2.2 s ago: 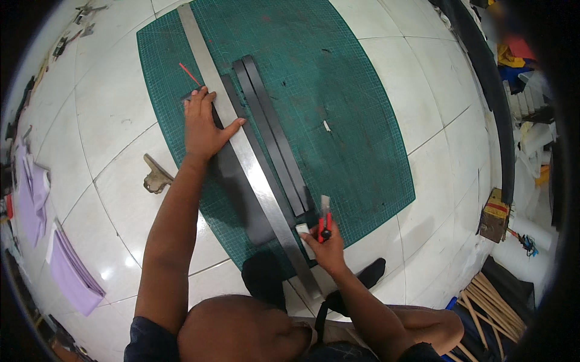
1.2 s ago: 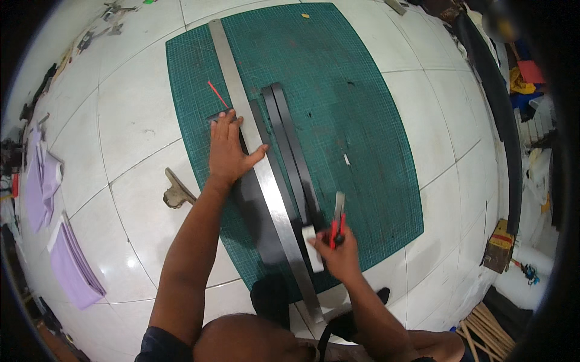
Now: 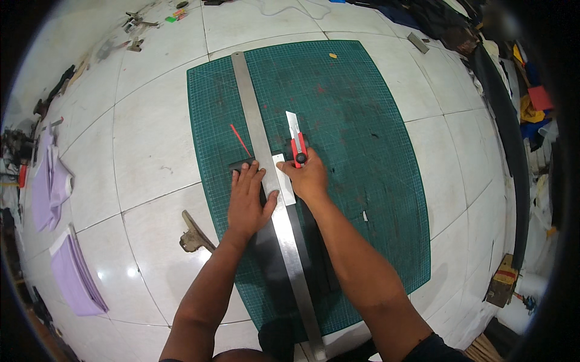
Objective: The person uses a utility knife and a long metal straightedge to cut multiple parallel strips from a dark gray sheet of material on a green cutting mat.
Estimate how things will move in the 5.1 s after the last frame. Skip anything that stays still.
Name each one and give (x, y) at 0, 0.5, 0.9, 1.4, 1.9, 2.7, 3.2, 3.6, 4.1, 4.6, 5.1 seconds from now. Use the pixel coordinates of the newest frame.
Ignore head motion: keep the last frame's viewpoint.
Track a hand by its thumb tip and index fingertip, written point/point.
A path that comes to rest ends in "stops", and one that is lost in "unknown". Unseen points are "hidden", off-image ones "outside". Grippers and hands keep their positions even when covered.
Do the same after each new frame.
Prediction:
red utility knife: (297, 145) (283, 149) (361, 219) (332, 300) (330, 299) (374, 266) (278, 167) (274, 158) (305, 273) (327, 316) (279, 161)
long metal straightedge: (273, 192) (272, 195) (275, 208) (278, 227) (277, 224) (277, 218) stops
white rectangular spacer: (285, 180) (280, 182) (334, 262) (327, 324) (328, 324) (359, 308) stops
left hand: (273, 193)/(262, 170) (274, 193)/(263, 170) (271, 188)/(259, 165) (264, 224)/(257, 162) unknown
right hand: (277, 165)/(295, 159) (273, 169)/(293, 162) (329, 236)/(343, 228) (316, 308)/(327, 301) (314, 306)/(325, 302) (354, 274)/(369, 265) (280, 190)/(289, 179) (274, 183)/(282, 173) (311, 295)/(317, 285) (333, 332)/(338, 323) (280, 185)/(289, 173)

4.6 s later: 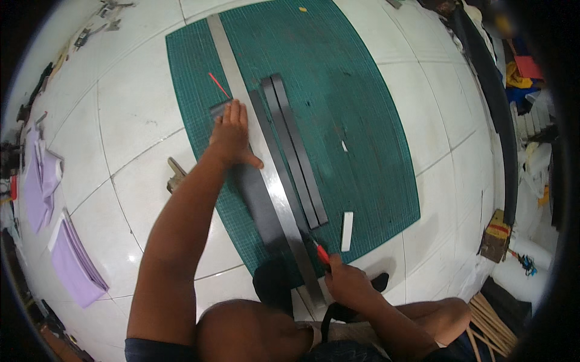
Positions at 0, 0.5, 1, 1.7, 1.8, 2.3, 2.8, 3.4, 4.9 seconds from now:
red utility knife: (322, 253) (259, 101) (271, 137) (321, 246) (313, 199) (256, 100) (269, 130) (318, 264) (289, 205)
left hand: (257, 169)/(241, 105) (260, 170)/(245, 107) (258, 169)/(243, 105) (254, 170)/(238, 106) (255, 171)/(239, 106) (260, 170)/(245, 107) (260, 168)/(243, 105) (254, 165)/(239, 104) (268, 180)/(272, 140)
right hand: (329, 271)/(334, 261) (261, 122)/(269, 112) (279, 160)/(283, 149) (327, 264)/(332, 252) (317, 223)/(323, 211) (255, 119)/(265, 114) (275, 153)/(279, 142) (326, 281)/(332, 273) (291, 229)/(298, 219)

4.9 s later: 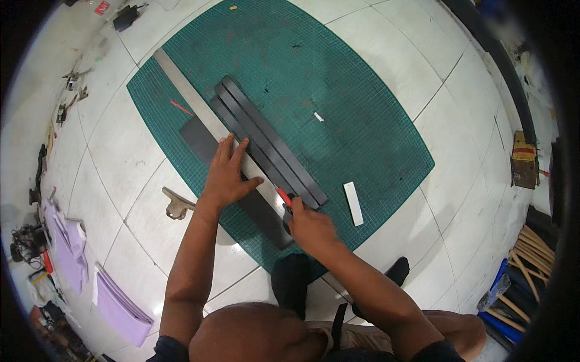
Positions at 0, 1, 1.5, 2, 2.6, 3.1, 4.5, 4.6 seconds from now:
red utility knife: (284, 196) (279, 187) (326, 242) (344, 234) (322, 243) (317, 250) (356, 200) (354, 204)
long metal straightedge: (241, 161) (241, 161) (241, 161) (241, 161) (239, 155) (236, 149) (245, 171) (247, 171)
white rectangular spacer: (353, 204) (353, 204) (353, 204) (353, 204) (353, 204) (353, 204) (340, 215) (336, 223)
left hand: (255, 179)/(245, 140) (257, 184)/(246, 140) (256, 183)/(244, 138) (216, 104)/(208, 96) (213, 130)/(200, 120) (222, 137)/(205, 124) (228, 139)/(201, 125) (230, 140)/(201, 125)
right hand: (293, 220)/(298, 208) (292, 209)/(295, 199) (338, 260)/(341, 252) (345, 253)/(352, 242) (317, 260)/(330, 242) (316, 262)/(321, 250) (338, 213)/(350, 205) (334, 218)/(346, 210)

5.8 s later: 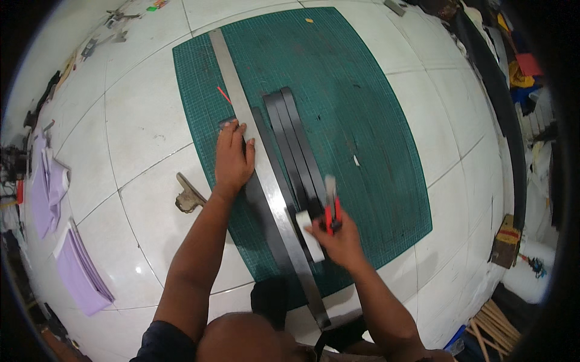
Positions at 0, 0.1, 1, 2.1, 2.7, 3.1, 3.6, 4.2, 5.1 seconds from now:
red utility knife: (333, 210) (320, 156) (273, 105) (302, 115) (330, 256) (322, 252) (338, 250) (288, 162) (268, 154)
long metal straightedge: (266, 175) (265, 169) (258, 154) (260, 165) (264, 187) (263, 188) (265, 177) stops
white rectangular spacer: (310, 236) (295, 189) (261, 127) (275, 141) (326, 277) (322, 276) (330, 276) (343, 270) (343, 270)
left hand: (251, 141)/(243, 125) (251, 142)/(243, 126) (251, 148)/(243, 129) (249, 147)/(240, 130) (251, 187)/(237, 121) (251, 187)/(236, 121) (255, 188)/(238, 122) stops
right hand: (308, 227)/(321, 221) (295, 179)/(309, 172) (260, 125)/(274, 120) (277, 137)/(290, 133) (316, 265)/(326, 258) (309, 263)/(322, 259) (322, 259)/(331, 255) (288, 186)/(296, 172) (274, 174)/(279, 166)

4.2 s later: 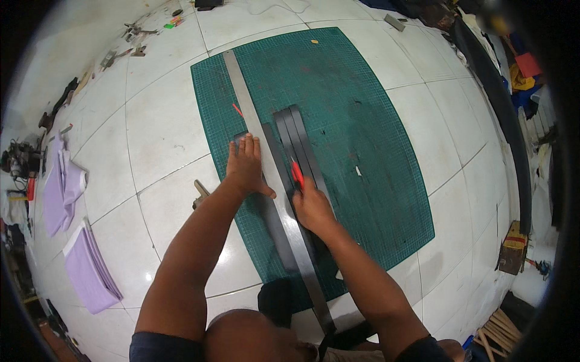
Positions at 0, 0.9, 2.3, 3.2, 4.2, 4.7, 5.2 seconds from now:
red utility knife: (296, 172) (278, 165) (266, 135) (328, 282) (265, 129) (304, 232) (345, 283)
left hand: (271, 199)/(254, 138) (269, 199)/(256, 139) (271, 200)/(257, 142) (271, 199)/(256, 137) (273, 201)/(262, 141) (271, 200)/(255, 137) (270, 175)/(251, 136)
right hand: (296, 194)/(304, 182) (283, 183)/(288, 176) (266, 151)/(274, 147) (335, 300)/(341, 293) (264, 145)/(273, 142) (312, 253)/(315, 243) (341, 301)/(350, 293)

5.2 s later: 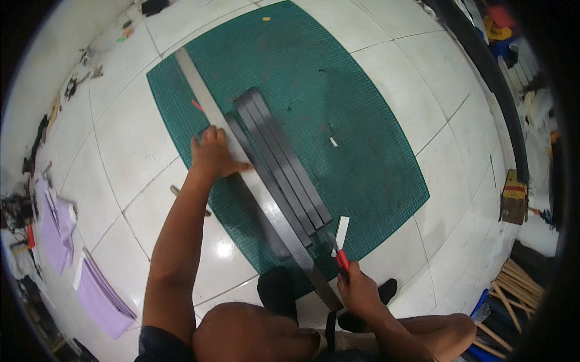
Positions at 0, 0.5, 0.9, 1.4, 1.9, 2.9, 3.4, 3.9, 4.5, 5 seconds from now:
red utility knife: (342, 260) (342, 267) (313, 259) (304, 266) (303, 269) (315, 242) (315, 241) (319, 234) (238, 108) (238, 109)
long metal straightedge: (248, 175) (248, 175) (244, 173) (243, 172) (239, 174) (245, 185) (245, 186) (245, 180) (235, 159) (234, 158)
white rectangular spacer: (341, 234) (341, 234) (341, 234) (341, 234) (341, 234) (306, 257) (306, 258) (308, 256) (236, 140) (234, 140)
left hand: (243, 163)/(216, 128) (230, 111)/(221, 102) (222, 151)/(214, 134) (236, 163)/(219, 131) (234, 168)/(216, 135) (229, 185)/(213, 134) (230, 186)/(213, 135) (225, 148)/(217, 136) (225, 155)/(220, 140) (226, 157)/(219, 141)
right hand: (341, 279)/(349, 269) (337, 283)/(345, 273) (304, 275)/(319, 262) (302, 278)/(309, 262) (299, 281)/(308, 265) (302, 255)/(316, 246) (302, 255)/(315, 247) (303, 249)/(313, 238) (229, 131)/(243, 120) (229, 132)/(241, 121)

